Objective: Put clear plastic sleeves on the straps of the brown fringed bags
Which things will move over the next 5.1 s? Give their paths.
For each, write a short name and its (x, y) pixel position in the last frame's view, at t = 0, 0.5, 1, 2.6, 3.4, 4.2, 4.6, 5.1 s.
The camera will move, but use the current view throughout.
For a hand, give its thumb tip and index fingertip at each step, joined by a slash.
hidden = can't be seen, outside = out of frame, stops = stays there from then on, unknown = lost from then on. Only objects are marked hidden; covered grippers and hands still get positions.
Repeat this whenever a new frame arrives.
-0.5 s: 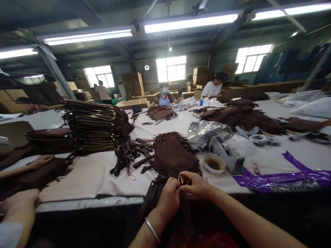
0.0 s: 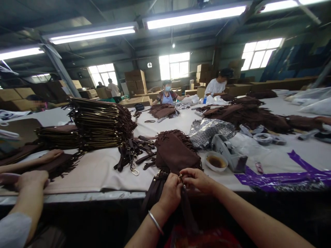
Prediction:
brown strap with gold clasp: (186, 203) (187, 205) (184, 192) hidden (185, 197) (188, 198) (188, 198) (186, 202)
long clear plastic sleeve: (189, 217) (190, 214) (185, 188) hidden (188, 201) (190, 202) (191, 206) (186, 203)
right hand: (186, 182)/(179, 176) (186, 184)/(183, 181) (187, 181)/(187, 185) unknown

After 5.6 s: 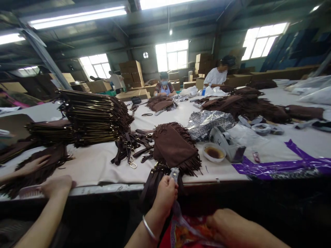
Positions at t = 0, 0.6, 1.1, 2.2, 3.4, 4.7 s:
brown strap with gold clasp: (176, 203) (174, 188) (172, 190) (168, 197) (175, 206) (176, 211)
long clear plastic sleeve: (178, 210) (175, 185) (172, 190) (168, 197) (175, 206) (176, 211)
left hand: (177, 177)/(175, 182) (173, 189)/(174, 190) (174, 194)/(175, 196) (174, 205)/(174, 206) (180, 184)/(182, 190) (180, 179)/(186, 182)

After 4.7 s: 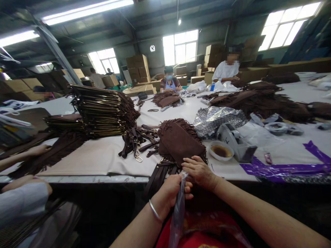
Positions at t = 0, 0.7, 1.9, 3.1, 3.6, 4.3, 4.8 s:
brown strap with gold clasp: (179, 205) (179, 207) (177, 211) (180, 182) (180, 183) (179, 184) (179, 189)
long clear plastic sleeve: (179, 205) (179, 207) (177, 211) (182, 177) (181, 177) (181, 178) (180, 181)
left hand: (185, 175)/(190, 179) (187, 180)/(188, 183) (186, 184)/(187, 188) (182, 180)/(184, 191) unknown
right hand: (186, 175)/(182, 170) (192, 175)/(183, 170) (185, 185)/(184, 185) (248, 141)/(245, 136) (248, 136)/(246, 142) (222, 174)/(226, 183) (178, 185)/(182, 195)

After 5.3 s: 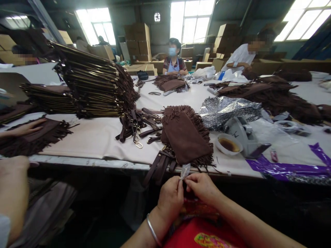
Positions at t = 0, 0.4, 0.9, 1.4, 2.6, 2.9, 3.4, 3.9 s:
brown fringed bag: (188, 138) (188, 138) (188, 138) (188, 138) (188, 138) (188, 138) (195, 142) (196, 143)
brown strap with gold clasp: (183, 183) (184, 192) (181, 208) (191, 197) (181, 212) (184, 209) (202, 192) (209, 183)
long clear plastic sleeve: (184, 174) (186, 180) (184, 193) (192, 186) (183, 204) (187, 199) (204, 181) (209, 181)
left hand: (181, 181)/(184, 186) (187, 180)/(189, 185) (189, 183)/(192, 186) (193, 195)/(185, 175) (182, 180)/(185, 184) (197, 187)/(197, 193) (206, 184)/(205, 197) (187, 170)/(184, 172)
right hand: (186, 181)/(187, 190) (187, 184)/(184, 183) (184, 185)/(184, 185) (194, 190)/(194, 195) (189, 189)/(190, 196) (192, 196)/(189, 199) (206, 164)/(204, 170) (212, 163)/(215, 166)

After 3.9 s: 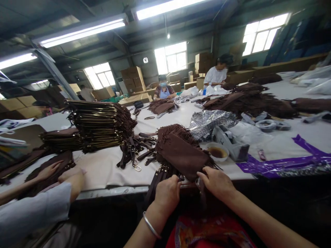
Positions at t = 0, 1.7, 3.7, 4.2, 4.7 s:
small clear plastic sleeve: hidden hidden (246, 134) (246, 134) (232, 169)
right hand: (201, 172)/(205, 175) (248, 141)/(242, 141) (242, 140)/(245, 140) (243, 139)/(244, 142) (234, 162)/(231, 165)

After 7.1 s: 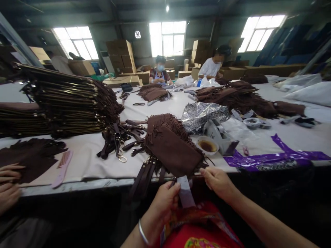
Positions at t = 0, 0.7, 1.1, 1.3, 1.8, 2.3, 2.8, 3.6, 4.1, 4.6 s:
small clear plastic sleeve: (186, 192) (187, 207) (188, 207) (188, 207) (188, 208) (188, 208) (188, 209) (184, 208) (174, 196) (174, 184)
left hand: (181, 183)/(177, 188) (177, 186)/(180, 189) (183, 183)/(179, 192) (184, 184)/(180, 193) (183, 184)/(181, 192) (183, 183)/(180, 193) (183, 184)/(180, 194) (178, 193)/(178, 199) (172, 183)/(174, 189) (175, 181)/(176, 188)
right hand: (200, 169)/(208, 182) (189, 208)/(196, 215) (190, 209)/(194, 216) (190, 209)/(193, 216) (191, 211)/(194, 219) (191, 212)/(192, 219) (190, 210)/(190, 217) (180, 198)/(182, 206) (176, 196)/(180, 207) (177, 192)/(174, 191)

